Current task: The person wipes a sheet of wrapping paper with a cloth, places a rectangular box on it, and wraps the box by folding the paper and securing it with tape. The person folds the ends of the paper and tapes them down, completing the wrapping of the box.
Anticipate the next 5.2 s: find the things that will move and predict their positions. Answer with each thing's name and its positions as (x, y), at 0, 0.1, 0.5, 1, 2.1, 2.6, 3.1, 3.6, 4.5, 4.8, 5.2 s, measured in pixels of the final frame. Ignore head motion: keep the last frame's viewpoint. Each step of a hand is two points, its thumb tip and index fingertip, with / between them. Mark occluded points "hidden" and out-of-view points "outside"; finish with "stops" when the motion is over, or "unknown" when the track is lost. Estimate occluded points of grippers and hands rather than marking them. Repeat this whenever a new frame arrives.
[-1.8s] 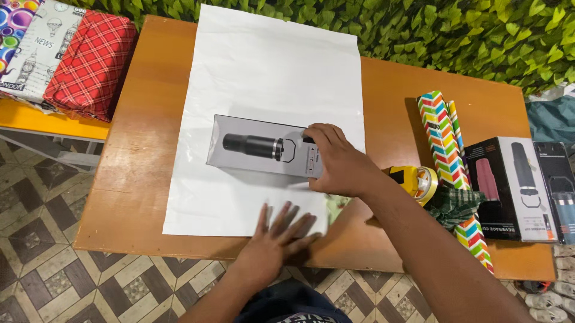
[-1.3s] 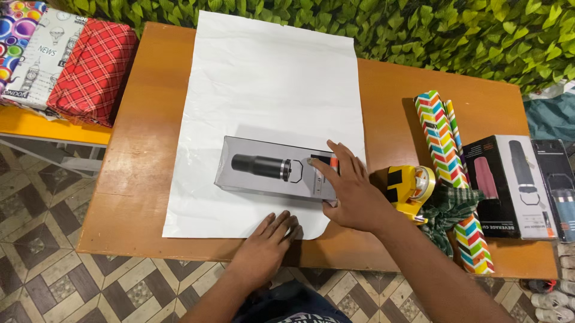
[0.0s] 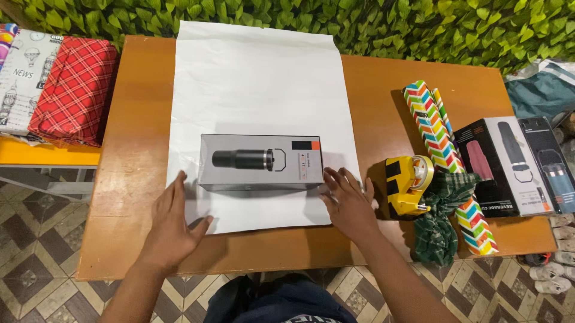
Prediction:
gray tumbler box: (261, 161) (261, 161) (261, 161) (278, 174) (280, 179) (279, 179) (277, 179) stops
green patterned wrapping paper sheet with white back: (261, 124) (261, 124) (267, 135) (267, 135) (270, 140) (266, 135) (260, 130) (261, 128) (265, 128) stops
left hand: (215, 218)/(183, 168) (220, 205)/(184, 146) (215, 229)/(204, 162) (242, 209)/(211, 139) (241, 209)/(227, 151) (237, 210)/(227, 150) (236, 210)/(218, 147) (239, 205)/(250, 170) (230, 205)/(244, 170) (229, 208)/(244, 171) (227, 207)/(239, 172)
right hand: (323, 198)/(325, 176) (324, 202)/(328, 178) (333, 215)/(343, 189) (332, 218)/(345, 190) (318, 243)/(317, 228) (318, 214)/(322, 209) (323, 209)/(326, 206) (324, 207)/(328, 205) (340, 210)/(340, 184) (344, 199)/(335, 177) (343, 201)/(337, 175)

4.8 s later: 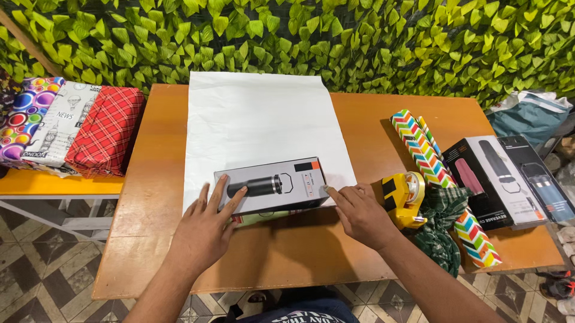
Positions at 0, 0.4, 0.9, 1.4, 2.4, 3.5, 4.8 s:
green patterned wrapping paper sheet with white back: (267, 150) (266, 149) (264, 149) (267, 151) (264, 149) (267, 151) (261, 178)
left hand: (231, 223)/(245, 187) (230, 222)/(240, 188) (218, 226)/(210, 187) (215, 220)/(211, 219) (241, 217)/(245, 199) (235, 216)/(241, 197) (225, 197)/(234, 189)
right hand: (338, 209)/(327, 188) (337, 210)/(329, 185) (307, 214)/(284, 168) (327, 215)/(294, 174) (327, 208)/(296, 174) (329, 212)/(295, 175) (311, 204)/(305, 194)

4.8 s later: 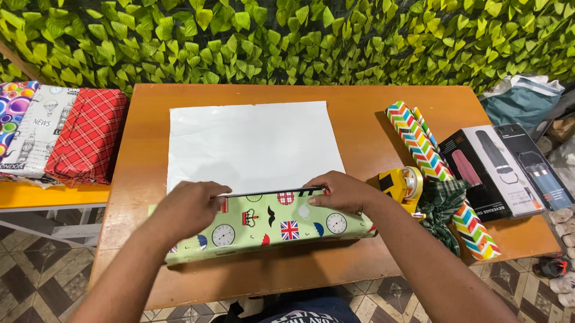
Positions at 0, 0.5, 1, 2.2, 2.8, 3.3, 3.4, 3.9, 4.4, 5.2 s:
gray tumbler box: (270, 193) (272, 198) (271, 202) (262, 201) (260, 198) stops
left hand: (222, 202)/(231, 193) (240, 220)/(231, 203) (235, 220)/(227, 202) (278, 243)/(260, 209) (298, 245)/(270, 206) stops
right hand: (310, 205)/(303, 194) (311, 207)/(306, 197) (310, 213)/(305, 204) (307, 214)/(304, 204) (368, 183)/(371, 174) (438, 219)/(431, 221) (431, 207)/(432, 212) (432, 202)/(428, 206) (426, 224)/(420, 223) (414, 208)/(409, 208)

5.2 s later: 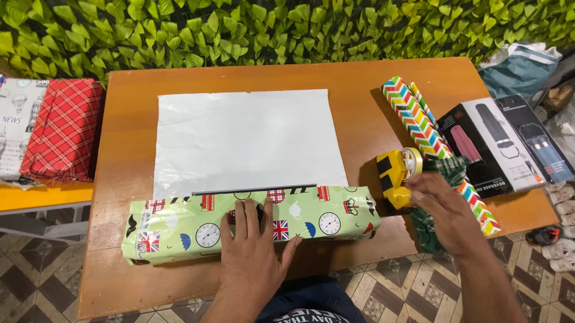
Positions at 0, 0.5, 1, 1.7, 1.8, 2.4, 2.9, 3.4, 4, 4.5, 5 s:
left hand: (296, 238)/(264, 198) (298, 237)/(264, 199) (300, 236)/(265, 201) (302, 233)/(267, 199) (302, 233)/(267, 199) (303, 231)/(267, 197) (303, 231)/(267, 198) (302, 232)/(268, 197) (302, 234)/(267, 199) (269, 234)/(236, 201) (253, 237)/(228, 203)
right hand: (412, 193)/(407, 193) (299, 196)/(303, 190) (301, 189)/(301, 186) (309, 191)/(311, 179) (307, 194)/(310, 181) (306, 177)/(309, 178) (308, 184)/(312, 175) (279, 174)/(279, 160) (306, 192)/(307, 189) (309, 194)/(308, 179) (433, 201)/(428, 198)

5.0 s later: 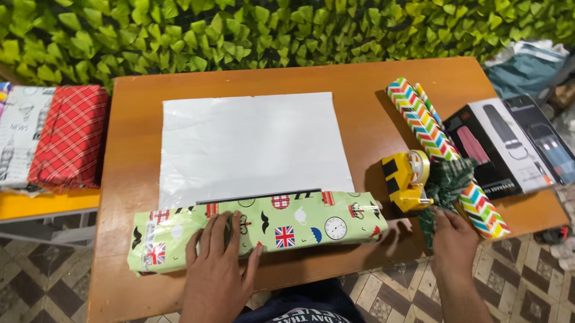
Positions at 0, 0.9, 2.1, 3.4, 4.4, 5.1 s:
gray tumbler box: (260, 196) (257, 195) (249, 197) hidden (233, 211) (225, 208)
green patterned wrapping paper sheet with white back: (255, 178) (253, 179) (249, 180) (232, 196) (237, 195) (237, 196)
left hand: (258, 248)/(233, 213) (255, 247)/(232, 210) (257, 249)/(230, 215) (251, 260)/(220, 228) (256, 254)/(220, 225) (256, 260)/(223, 224)
right hand: (440, 209)/(435, 206) (444, 206)/(438, 207) (292, 201)/(295, 199) (219, 218)/(218, 209) (213, 224)/(218, 215) (190, 171)/(214, 164)

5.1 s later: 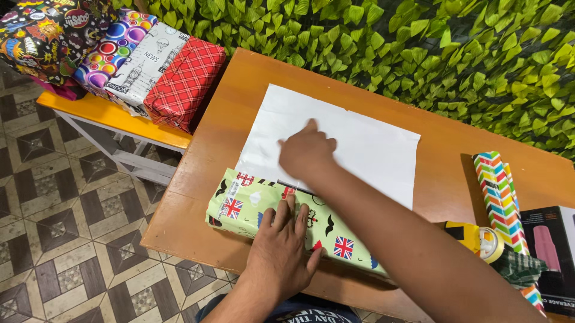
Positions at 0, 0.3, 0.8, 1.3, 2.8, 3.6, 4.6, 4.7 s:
gray tumbler box: (308, 192) (323, 196) (323, 198) (330, 201) (327, 197) hidden hidden hidden
green patterned wrapping paper sheet with white back: (323, 187) (324, 184) (326, 182) (330, 185) (333, 182) (329, 203) (340, 186) (337, 186)
left hand: (319, 250)/(299, 205) (322, 247)/(300, 202) (322, 250)/(302, 207) (326, 251)/(306, 206) (264, 260)/(273, 260) (293, 240)/(297, 233) (301, 221)/(313, 225) (304, 223)/(310, 228)
right hand: (282, 146)/(301, 148) (305, 159)/(309, 156) (300, 188)/(297, 180) (308, 189)/(310, 178) (327, 226)/(332, 186) (325, 203)/(324, 212) (319, 223)/(328, 175) (320, 221)/(327, 177)

